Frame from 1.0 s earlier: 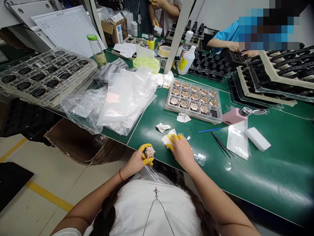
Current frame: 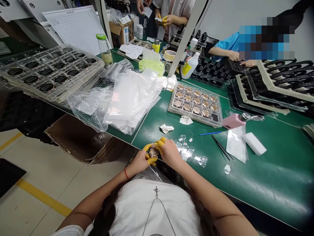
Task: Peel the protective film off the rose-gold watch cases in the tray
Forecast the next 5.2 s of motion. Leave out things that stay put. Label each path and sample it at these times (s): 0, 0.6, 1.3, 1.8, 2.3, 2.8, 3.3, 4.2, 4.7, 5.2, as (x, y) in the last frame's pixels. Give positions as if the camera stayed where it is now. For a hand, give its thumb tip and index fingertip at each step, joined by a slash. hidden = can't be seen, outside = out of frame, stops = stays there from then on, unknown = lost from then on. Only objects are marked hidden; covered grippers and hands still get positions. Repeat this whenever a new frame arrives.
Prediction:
rose-gold watch case: (154, 153) (157, 152) (156, 155) (165, 144) (217, 114) stops
rose-gold watch case: (214, 107) (214, 107) (214, 107) (214, 107) (214, 107) (218, 103) (154, 147) (153, 145) (148, 139) (156, 145)
small white wiping cloth: (166, 128) (166, 128) (166, 128) (166, 128) (166, 128) (166, 128) (166, 128) (159, 134) stops
white and yellow sticker sheet: (170, 140) (173, 138) (176, 138) stops
clear plastic film sheet: (155, 173) (158, 172) (156, 175) (169, 162) (169, 152) (172, 150) (163, 162) (161, 160) (158, 156) (162, 160)
left hand: (158, 159)/(155, 146) (162, 159)/(160, 147) (161, 161)/(159, 147) (170, 152)/(167, 136) (167, 139)/(166, 133) (169, 138)/(168, 132) (161, 152)/(158, 139) (158, 151)/(155, 138) (154, 143)/(150, 132) (161, 152)/(159, 139)
right hand: (161, 149)/(156, 149) (174, 139)/(172, 137) (163, 150)/(158, 150) (170, 141)/(169, 130) (224, 107)/(220, 106) (212, 103)/(213, 105) (162, 136)/(163, 138) (163, 138)/(161, 137) (161, 148)/(162, 150) (163, 144)/(162, 148)

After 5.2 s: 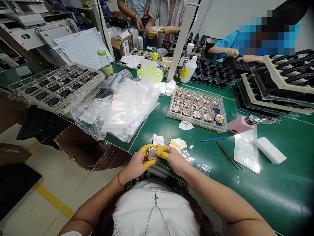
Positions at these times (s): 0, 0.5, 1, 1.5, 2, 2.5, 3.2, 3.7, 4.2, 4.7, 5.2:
rose-gold watch case: (152, 153) (151, 154) (150, 160) (149, 159) (150, 161) (149, 164) (150, 163) (152, 159) (164, 160) (231, 103) (224, 107)
white and yellow sticker sheet: (175, 146) (175, 146) (175, 147) (179, 145) (183, 142) (195, 148) stops
clear plastic film sheet: (157, 170) (156, 170) (153, 182) (153, 183) (150, 184) (150, 184) (151, 187) (152, 186) (165, 186) (170, 158) (168, 158)
left hand: (156, 161)/(155, 146) (155, 162)/(154, 147) (155, 165)/(152, 153) (155, 169)/(152, 153) (155, 171)/(152, 153) (154, 172)/(153, 154) (157, 171)/(154, 153) (158, 169)/(154, 151) (170, 170)/(167, 150) (172, 143)/(166, 130) (170, 143)/(169, 139)
right hand: (155, 153)/(156, 157) (160, 152)/(160, 152) (175, 151)/(177, 143) (161, 158)/(158, 156) (182, 146)/(182, 139) (206, 156)/(203, 149) (206, 156)/(202, 149) (202, 152)/(199, 146) (195, 153)/(190, 146) (230, 104)/(228, 101) (207, 106)/(209, 105)

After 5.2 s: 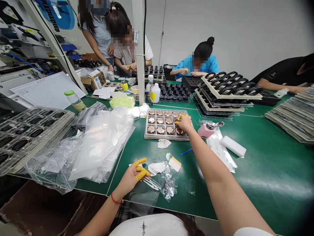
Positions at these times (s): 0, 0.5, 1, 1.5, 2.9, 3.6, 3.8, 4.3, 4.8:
rose-gold watch case: (177, 122) (146, 174) (140, 183) (140, 181) (138, 179) (142, 178) (142, 178) (138, 188) (135, 198)
clear plastic film sheet: (150, 188) (151, 197) (149, 209) (146, 204) (143, 198) (148, 199) (148, 199) (144, 217) (143, 228)
left hand: (148, 170)/(149, 164) (146, 185)/(147, 162) (146, 194)/(144, 174) (148, 193)/(146, 175) (141, 186)/(142, 170) (147, 187)/(147, 170) (147, 187)/(147, 171) (143, 197)/(141, 179) (143, 207)/(141, 188)
right hand: (177, 122)/(178, 120) (146, 175)/(142, 161) (151, 170)/(150, 168) (142, 188)/(138, 189) (152, 183)/(152, 186) (144, 177)/(147, 179) (145, 178)/(147, 178) (164, 170)/(166, 162) (144, 196)/(140, 196)

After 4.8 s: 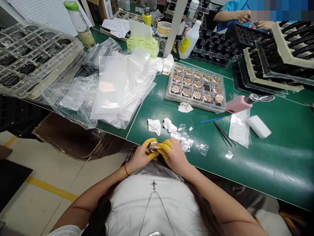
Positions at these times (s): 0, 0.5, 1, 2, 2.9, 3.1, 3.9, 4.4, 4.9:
rose-gold watch case: (154, 146) (155, 146) (163, 133) (208, 87) stops
rose-gold watch case: (197, 84) (197, 84) (197, 84) (196, 86) (156, 138) (158, 135) (156, 130) (161, 134) (161, 136)
crumpled white wiping cloth: (169, 125) (169, 125) (169, 125) (169, 125) (160, 137) (160, 132) (168, 122) stops
clear plastic film sheet: (157, 167) (158, 169) (170, 153) (165, 143) (163, 153) (164, 152) (163, 148) (166, 152) (166, 152)
left hand: (159, 154)/(156, 140) (159, 154)/(155, 139) (172, 142)/(167, 124) (168, 128)/(166, 121) (164, 144)/(163, 131) (164, 142)/(163, 130) (162, 135)/(159, 123) (166, 141)/(164, 129) (167, 141)/(164, 129)
right hand: (163, 147)/(159, 146) (160, 139)/(156, 137) (173, 132)/(172, 121) (189, 90)/(187, 87) (163, 134)/(160, 137) (160, 136)/(157, 138) (165, 138)/(165, 141) (166, 132)/(167, 135) (167, 133)/(166, 134)

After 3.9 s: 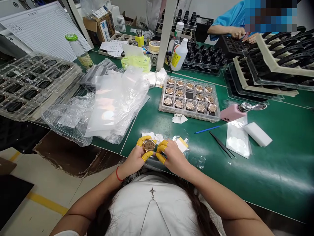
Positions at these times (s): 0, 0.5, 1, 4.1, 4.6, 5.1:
rose-gold watch case: (149, 146) (153, 150) (153, 151) hidden (184, 136) (187, 133)
clear plastic film sheet: (155, 165) (158, 169) (158, 169) hidden hidden (168, 162)
left hand: (154, 151)/(151, 138) (158, 157)/(156, 143) (159, 157)/(157, 144) unknown
right hand: (157, 153)/(157, 156) (157, 148)/(158, 151) (159, 148)/(158, 149) unknown

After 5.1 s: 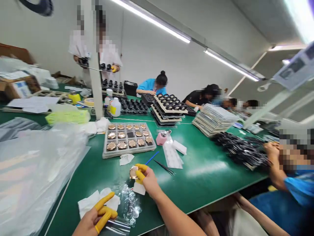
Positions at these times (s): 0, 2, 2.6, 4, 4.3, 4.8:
rose-gold watch case: (134, 172) (131, 134) stops
rose-gold watch case: (121, 135) (103, 235) (98, 219) (96, 215) (97, 221) (102, 217)
clear plastic film sheet: (118, 227) outside outside outside (105, 235) outside
left hand: (112, 210)/(116, 198) outside/(112, 216) (101, 231)/(98, 208) (97, 229)/(93, 205) (97, 230)/(97, 208) (104, 227)/(102, 204)
right hand: (137, 169)/(136, 164) (107, 223)/(100, 217) (113, 195)/(109, 196) (112, 216)/(107, 206) (118, 204)/(116, 209) (111, 206)/(115, 210)

